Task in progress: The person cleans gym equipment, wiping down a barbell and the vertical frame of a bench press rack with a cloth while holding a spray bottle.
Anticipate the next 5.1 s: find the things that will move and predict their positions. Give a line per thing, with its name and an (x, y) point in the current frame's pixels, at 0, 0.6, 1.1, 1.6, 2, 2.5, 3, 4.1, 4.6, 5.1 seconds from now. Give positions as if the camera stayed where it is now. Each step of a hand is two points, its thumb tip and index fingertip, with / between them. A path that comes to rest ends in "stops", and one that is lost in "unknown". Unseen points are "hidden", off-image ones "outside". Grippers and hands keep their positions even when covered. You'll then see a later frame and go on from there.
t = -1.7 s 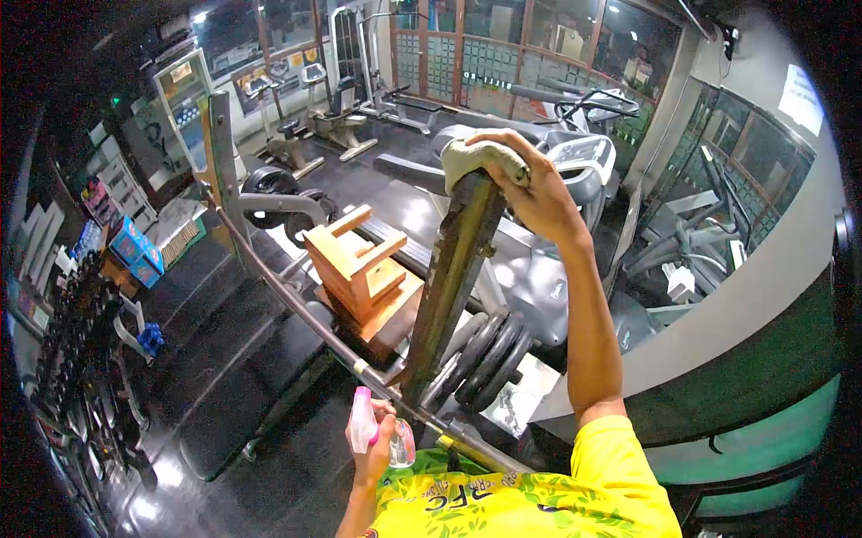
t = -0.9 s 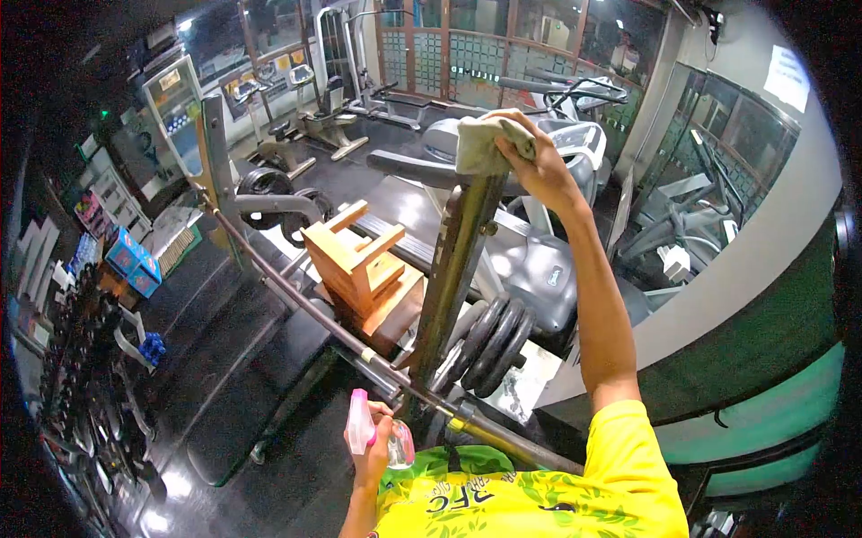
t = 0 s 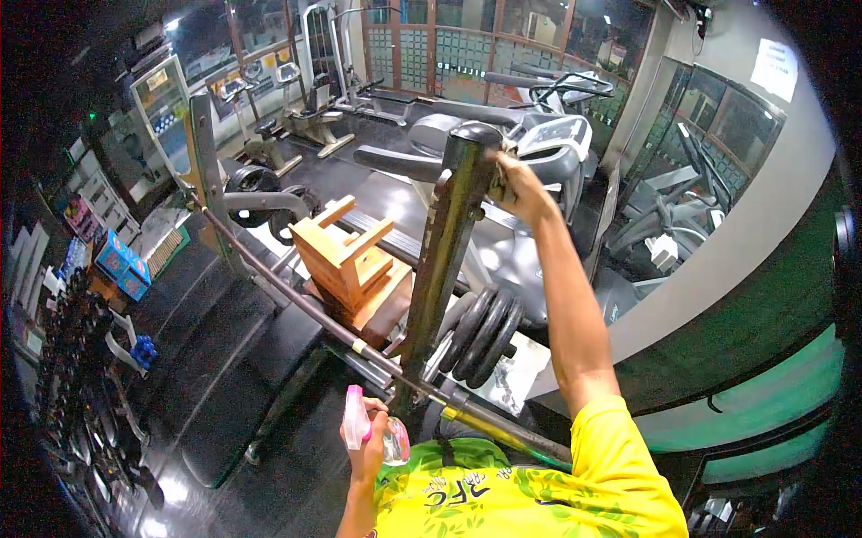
beige cleaning cloth: (500, 182) (493, 195) (493, 188) (495, 189) (499, 188) (456, 320) (501, 183) (467, 297) (447, 327) (462, 284)
clear spray bottle with pink nozzle: (372, 428) (376, 424) (377, 413) (376, 410) (371, 413) (379, 404) (377, 408) (386, 410) stops
left hand: (384, 413)/(377, 406) (385, 408)/(380, 402) (387, 398)/(378, 391) (386, 395)/(375, 383) (381, 396)/(372, 388) (390, 388)/(385, 383) (389, 392)/(382, 386) (397, 394)/(389, 388) (395, 390)/(389, 385) (402, 392)/(394, 383)
right hand: (496, 150)/(481, 150) (480, 162)/(474, 162) (496, 171)/(488, 156) (493, 173)/(486, 163) (496, 195)/(494, 167) (452, 304)/(449, 292) (495, 181)/(491, 160) (472, 287)/(478, 273) (439, 340)/(446, 316) (452, 309)/(457, 285)

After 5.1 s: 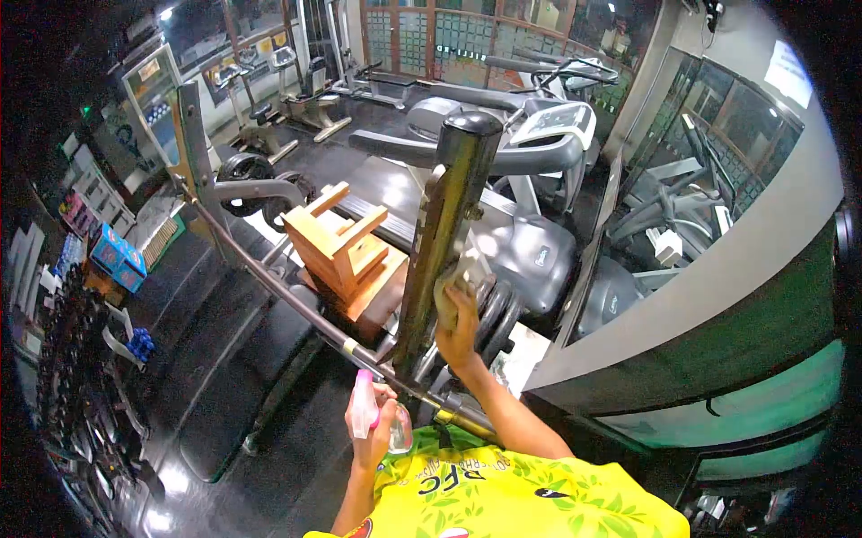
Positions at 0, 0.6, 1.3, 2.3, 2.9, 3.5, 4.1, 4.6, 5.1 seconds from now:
beige cleaning cloth: (458, 285) (445, 246) (402, 373) (420, 401) (444, 394) (435, 394) (440, 389) (443, 389) (449, 385)
clear spray bottle with pink nozzle: (377, 413) (373, 419) (349, 429) (342, 439) (355, 434) (375, 424) (385, 445) (389, 438) (371, 428)
left hand: (393, 401)/(385, 391) (393, 407)/(385, 399) (360, 412)/(351, 406) (358, 426)/(348, 420) (377, 426)/(367, 415) (397, 415)/(386, 404) (406, 432)/(394, 422) (412, 428)/(400, 417) (394, 425)/(386, 414)
right hand: (447, 311)/(452, 287) (433, 279)/(433, 242) (416, 386)/(405, 360) (438, 411)/(414, 402) (462, 407)/(445, 391) (458, 418)/(442, 395) (462, 427)/(440, 412) (459, 408)/(449, 385) (448, 404)/(451, 375)

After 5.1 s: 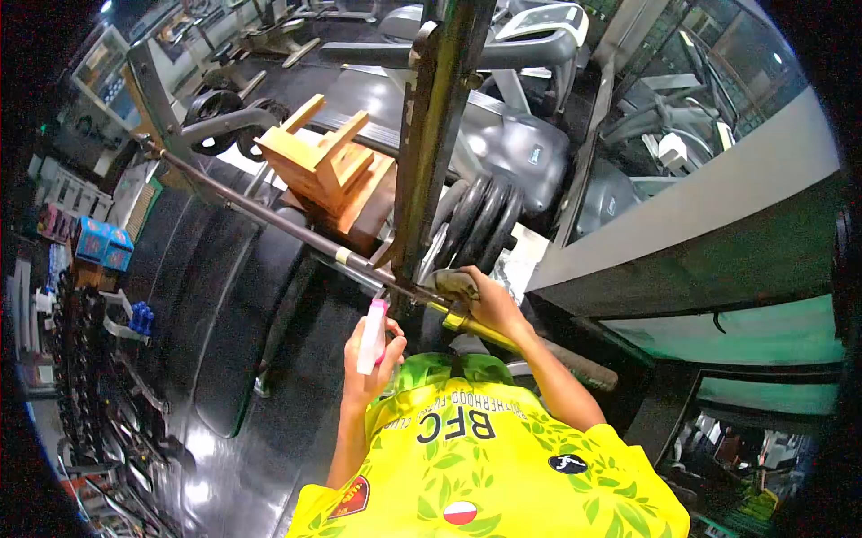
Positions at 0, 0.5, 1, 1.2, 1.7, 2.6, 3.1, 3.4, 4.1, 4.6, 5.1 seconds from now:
beige cleaning cloth: (455, 286) (448, 288) (451, 292) (466, 296) (644, 351) (647, 383) (491, 318) (540, 334) (508, 316) (496, 300) (582, 341)
clear spray bottle with pink nozzle: (376, 344) (382, 349) (380, 356) (386, 360) (435, 367) (515, 391) (408, 344) (430, 338) (424, 323) (434, 322) (437, 315)
left hand: (401, 338)/(390, 326) (409, 350)/(402, 340) (405, 364)/(400, 354) (409, 369)/(410, 353) (450, 383)/(445, 371) (516, 407)/(514, 399) (431, 350)/(434, 330) (448, 352)/(458, 322) (448, 320)/(449, 297) (456, 323)/(456, 306) (458, 318)/(457, 306)
right hand: (456, 308)/(455, 275) (454, 304)/(453, 276) (461, 328)/(455, 296) (479, 312)/(486, 291) (666, 371)/(666, 355) (669, 398)/(671, 386) (471, 337)/(473, 311) (525, 360)/(526, 344) (501, 340)/(508, 326) (482, 334)/(485, 308) (580, 355)/(584, 334)

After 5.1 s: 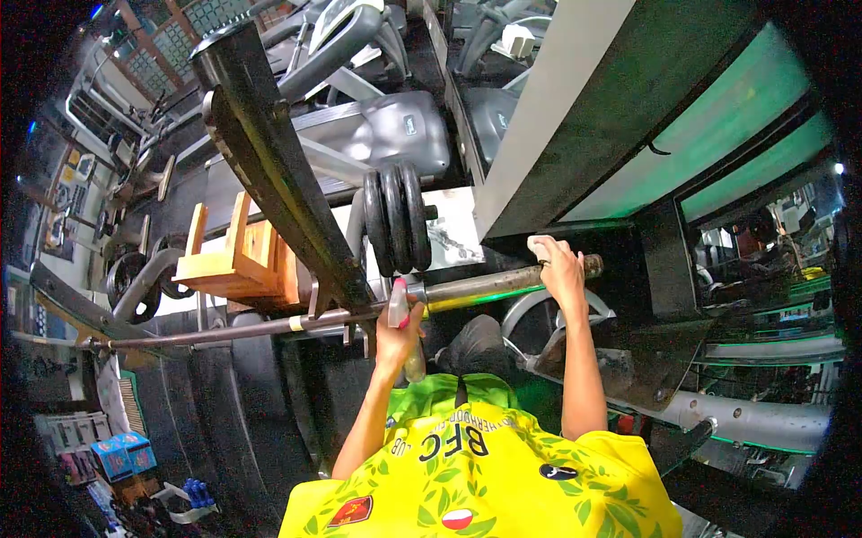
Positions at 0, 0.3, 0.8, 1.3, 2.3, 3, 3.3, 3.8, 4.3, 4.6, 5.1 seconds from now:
beige cleaning cloth: (544, 249) (551, 259) (449, 282) (472, 258) (496, 265) (545, 250) (519, 246) (588, 255) (460, 287) (487, 277) (468, 289)
clear spray bottle with pink nozzle: (403, 317) (400, 328) (399, 336) (401, 338) (397, 329) (396, 337) stops
left hand: (421, 307)/(413, 298) (420, 317)/(409, 304) (417, 324)/(407, 306) (420, 327)/(407, 305) (415, 320)/(402, 301) (414, 327)/(405, 310) (417, 329)/(406, 309) (412, 328)/(397, 306) (412, 327)/(399, 311) (412, 325)/(402, 316) (410, 322)/(396, 306)
right hand: (551, 262)/(542, 242) (549, 281)/(551, 260) (465, 302)/(455, 282) (471, 304)/(459, 281) (514, 274)/(502, 254) (552, 273)/(546, 258) (500, 291)/(484, 268) (581, 261)/(576, 251) (478, 301)/(465, 276) (517, 277)/(514, 265) (491, 289)/(489, 267)

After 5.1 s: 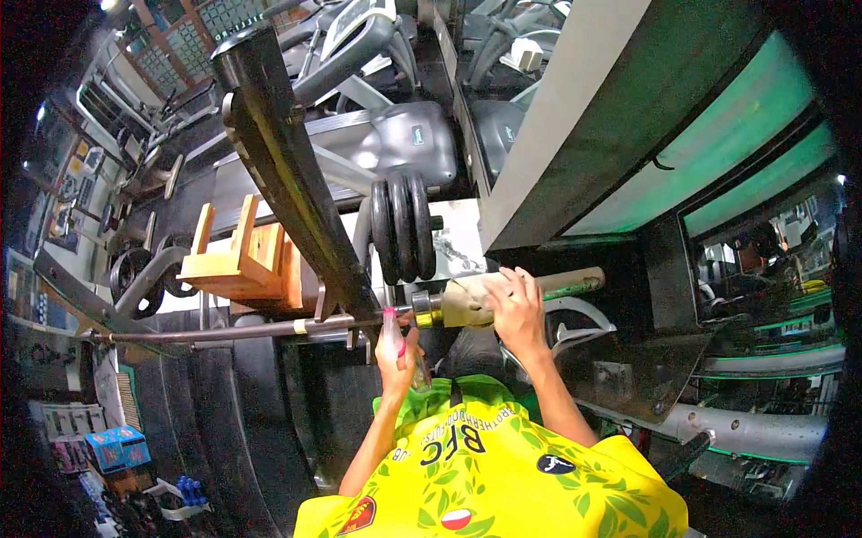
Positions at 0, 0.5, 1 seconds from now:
beige cleaning cloth: (471, 299) (550, 273) (422, 291)
right hand: (494, 299)/(493, 278) (562, 276)/(566, 275) (443, 294)/(442, 291)

